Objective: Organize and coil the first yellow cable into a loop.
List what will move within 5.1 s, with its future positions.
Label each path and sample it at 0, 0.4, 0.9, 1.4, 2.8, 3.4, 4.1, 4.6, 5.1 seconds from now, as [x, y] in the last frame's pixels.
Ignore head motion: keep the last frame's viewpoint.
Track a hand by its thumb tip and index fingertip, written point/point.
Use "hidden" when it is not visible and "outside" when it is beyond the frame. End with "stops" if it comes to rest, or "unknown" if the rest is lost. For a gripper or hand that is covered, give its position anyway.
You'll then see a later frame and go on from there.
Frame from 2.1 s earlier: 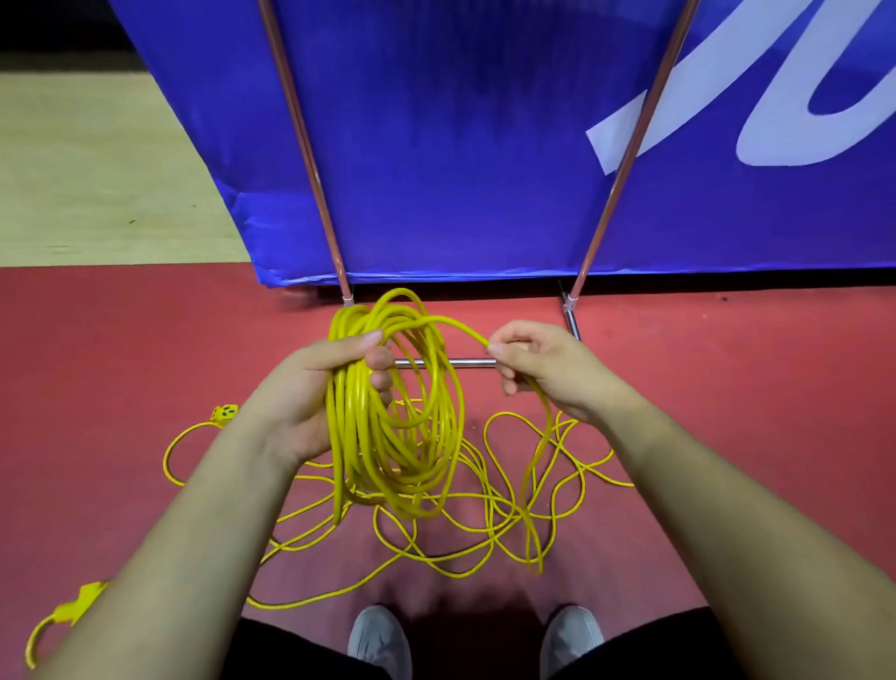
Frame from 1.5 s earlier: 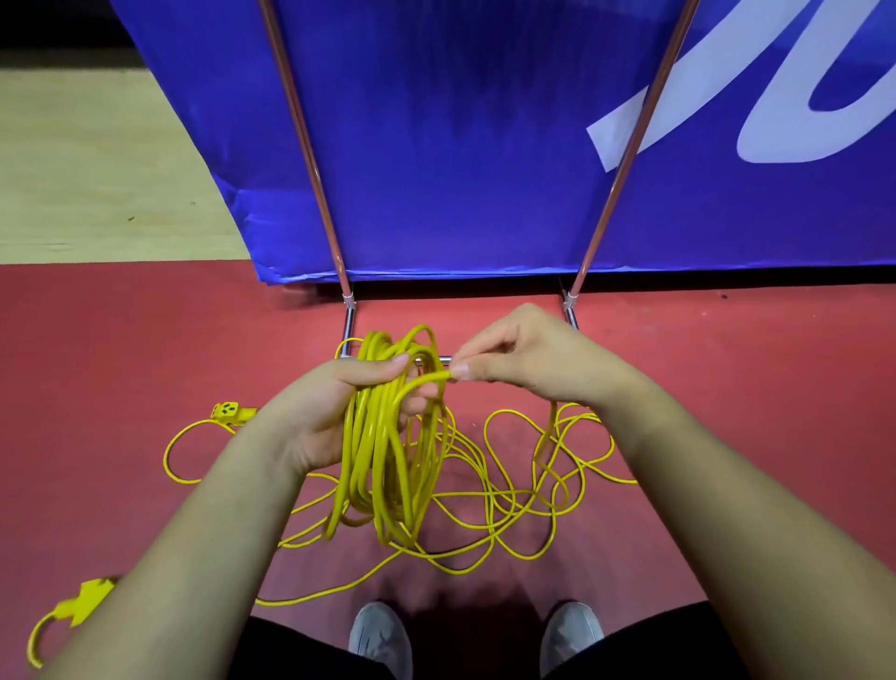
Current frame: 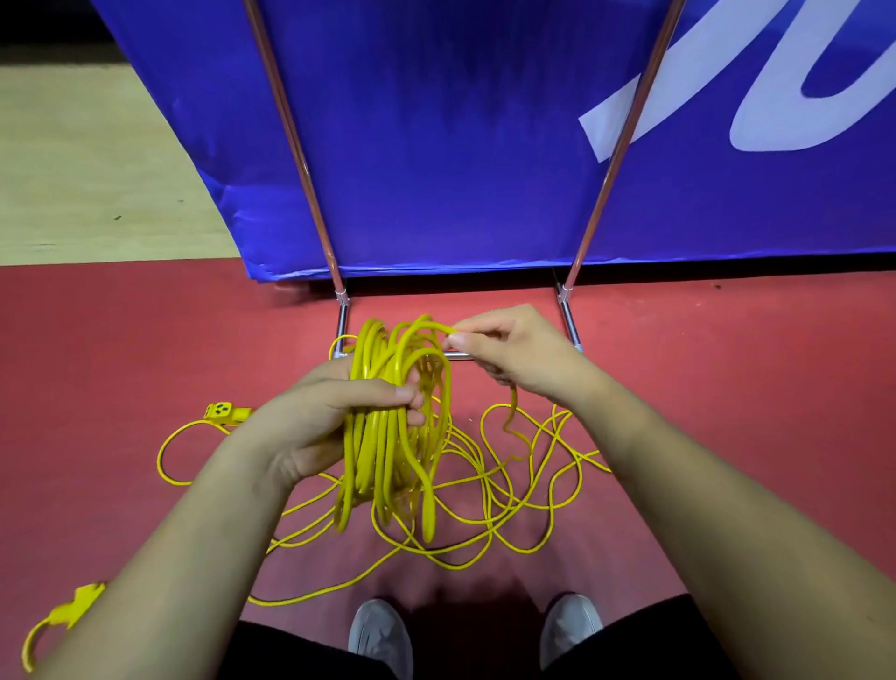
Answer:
yellow extension cable: [385, 421] [386, 427] [381, 427] [367, 407] [377, 402] [380, 434] [377, 426] [395, 427] [378, 437]
left hand: [415, 405]/[427, 385] [421, 385]/[431, 375] [423, 380]/[442, 384] [389, 359]/[403, 355] [400, 348]/[406, 347] [419, 376]/[419, 375] [409, 385]/[417, 388] [418, 368]/[420, 360] [405, 352]/[414, 381]
right hand: [452, 334]/[444, 345] [441, 385]/[435, 335] [477, 359]/[490, 364] [503, 383]/[509, 381] [490, 371]/[485, 370] [439, 352]/[454, 359] [514, 321]/[506, 325] [448, 381]/[459, 385] [468, 345]/[462, 346]

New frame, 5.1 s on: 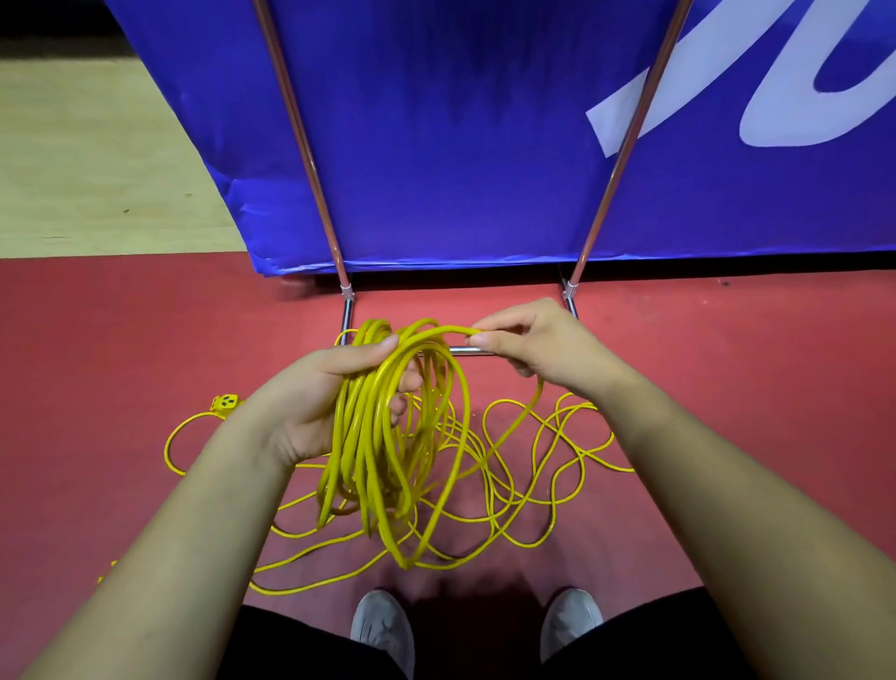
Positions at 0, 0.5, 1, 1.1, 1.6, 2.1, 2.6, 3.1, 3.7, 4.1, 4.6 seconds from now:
yellow extension cable: [381, 428] [370, 393] [374, 388] [380, 397] [413, 439] [360, 353] [342, 384] [363, 385] [372, 423] [360, 411] [363, 411]
left hand: [408, 344]/[417, 373] [391, 320]/[393, 317] [401, 281]/[413, 283] [399, 298]/[415, 295] [456, 374]/[462, 376] [358, 283]/[376, 284] [382, 345]/[392, 346] [385, 325]/[396, 322] [424, 374]/[423, 374] [399, 349]/[399, 353] [395, 355]/[421, 366]
right hand: [472, 338]/[466, 340] [484, 391]/[494, 404] [567, 165]/[552, 183] [567, 198]/[545, 208] [499, 315]/[490, 312] [516, 389]/[528, 397] [425, 410]/[421, 420] [473, 381]/[474, 380] [417, 364]/[435, 375] [489, 368]/[491, 375] [453, 354]/[446, 362]

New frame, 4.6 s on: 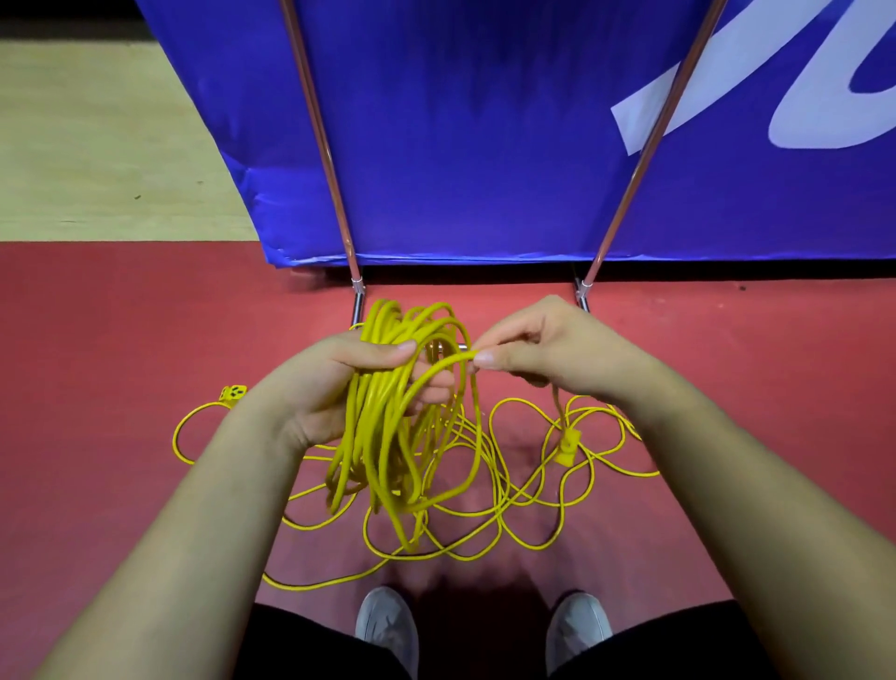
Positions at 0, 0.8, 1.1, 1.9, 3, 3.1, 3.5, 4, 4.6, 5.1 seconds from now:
yellow extension cable: [385, 414] [380, 433] [395, 433] [419, 429] [401, 400] [402, 405] [415, 415] [451, 403] [452, 415] [423, 418]
left hand: [421, 357]/[446, 369] [445, 385]/[435, 394] [447, 424]/[431, 423] [430, 431]/[429, 422] [407, 371]/[407, 338] [405, 377]/[405, 348] [399, 387]/[405, 350] [443, 420]/[455, 383] [440, 370]/[444, 360] [433, 363]/[428, 361]
right hand: [478, 357]/[470, 365] [496, 366]/[476, 360] [466, 421]/[454, 307] [469, 402]/[470, 377] [512, 379]/[532, 382] [514, 376]/[531, 383] [566, 375]/[562, 376] [504, 345]/[488, 327] [541, 326]/[530, 317] [432, 387]/[438, 394]

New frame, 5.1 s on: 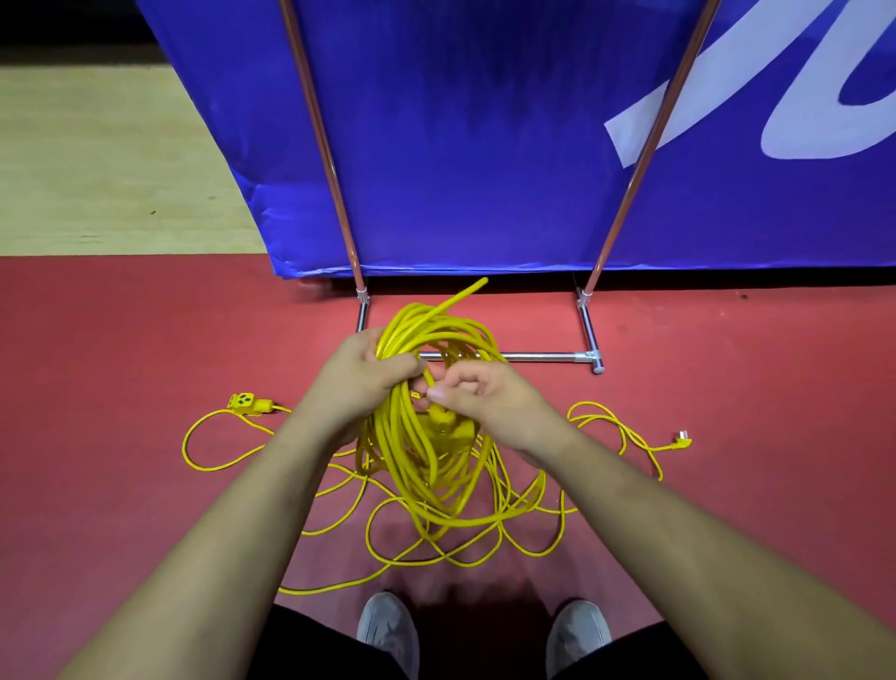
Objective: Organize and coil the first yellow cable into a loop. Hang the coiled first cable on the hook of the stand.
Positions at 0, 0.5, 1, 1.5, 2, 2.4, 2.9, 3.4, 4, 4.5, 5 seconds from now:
yellow extension cable: [417, 421] [400, 407] [454, 409] [440, 419] [422, 402] [400, 372] [430, 385] [417, 237] [435, 45] outside outside
left hand: [427, 368]/[422, 366] [399, 426]/[408, 404] [436, 430]/[458, 402] [430, 392]/[434, 371] [426, 374]/[429, 366] [402, 377]/[398, 331] [421, 320]/[446, 267] [361, 9]/outside outside outside outside
right hand: [425, 391]/[431, 398] [506, 316]/[494, 312] [486, 368]/[479, 346] [509, 321]/[494, 310] [416, 402]/[413, 403] [481, 348]/[485, 364] [472, 219]/[475, 284] [435, 50]/outside outside outside outside

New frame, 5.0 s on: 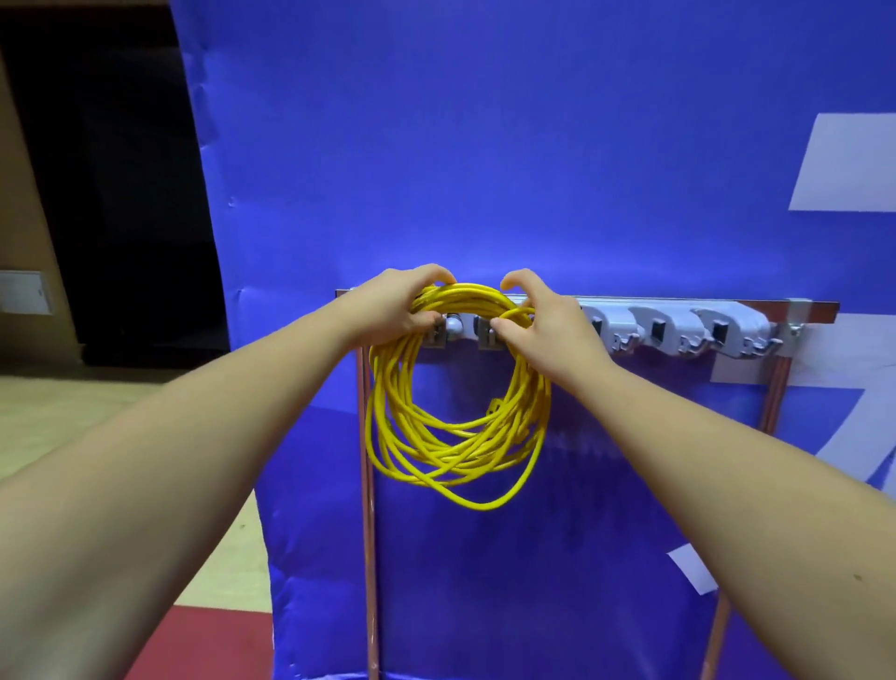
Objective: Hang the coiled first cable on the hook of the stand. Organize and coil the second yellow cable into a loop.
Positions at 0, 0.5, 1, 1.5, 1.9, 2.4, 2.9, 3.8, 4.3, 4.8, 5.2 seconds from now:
yellow extension cable: [459, 393] [497, 399] [501, 405] outside stops
left hand: [439, 315]/[451, 287] [430, 328]/[441, 299] [421, 351]/[431, 303] [417, 573]/[418, 544] outside outside outside outside outside outside outside
right hand: [496, 320]/[502, 297] [506, 313]/[500, 298] [526, 325]/[525, 316] [597, 588]/[610, 553] outside outside outside outside outside outside outside

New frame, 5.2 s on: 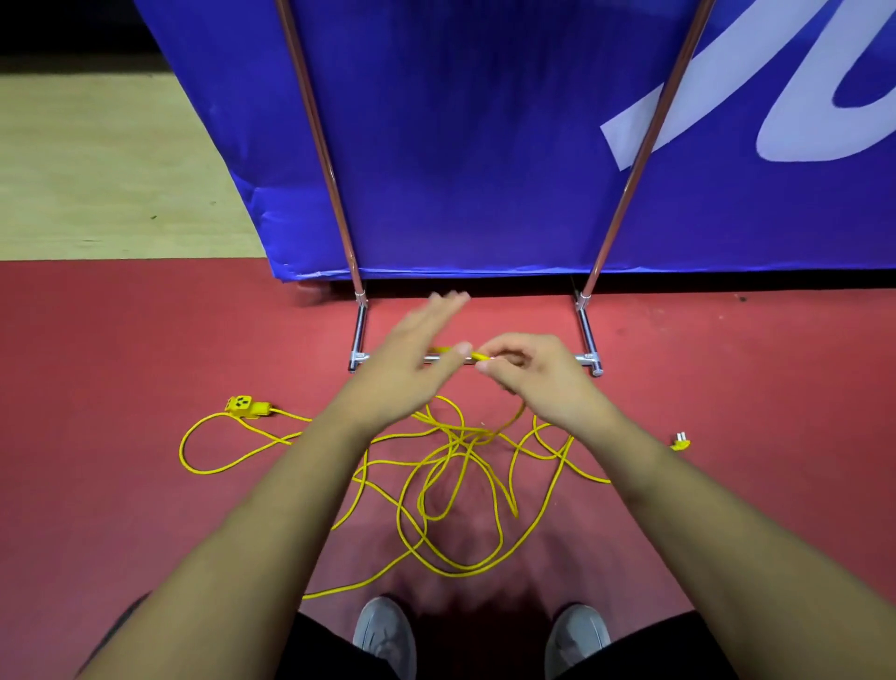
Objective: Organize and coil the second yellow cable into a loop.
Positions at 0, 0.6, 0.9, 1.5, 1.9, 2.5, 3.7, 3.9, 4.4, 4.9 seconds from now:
yellow extension cable: [455, 463] [449, 454] [454, 459] [462, 466] [459, 462] [464, 473] [462, 481] [461, 480] [466, 484] [460, 470]
left hand: [464, 350]/[467, 304] [429, 328]/[421, 280] [435, 317]/[434, 349] [480, 355]/[468, 386] [371, 326]/[386, 306] [417, 265]/[422, 291] [462, 314]/[463, 349] [370, 298]/[376, 291] [411, 273]/[420, 315] [487, 347]/[479, 371]
right hand: [479, 363]/[477, 366] [485, 347]/[486, 362] [501, 400]/[505, 409] [491, 371]/[489, 374] [547, 364]/[537, 378] [526, 422]/[539, 430] [521, 390]/[528, 399] [572, 410]/[585, 420] [555, 425]/[557, 429] [491, 362]/[493, 370]

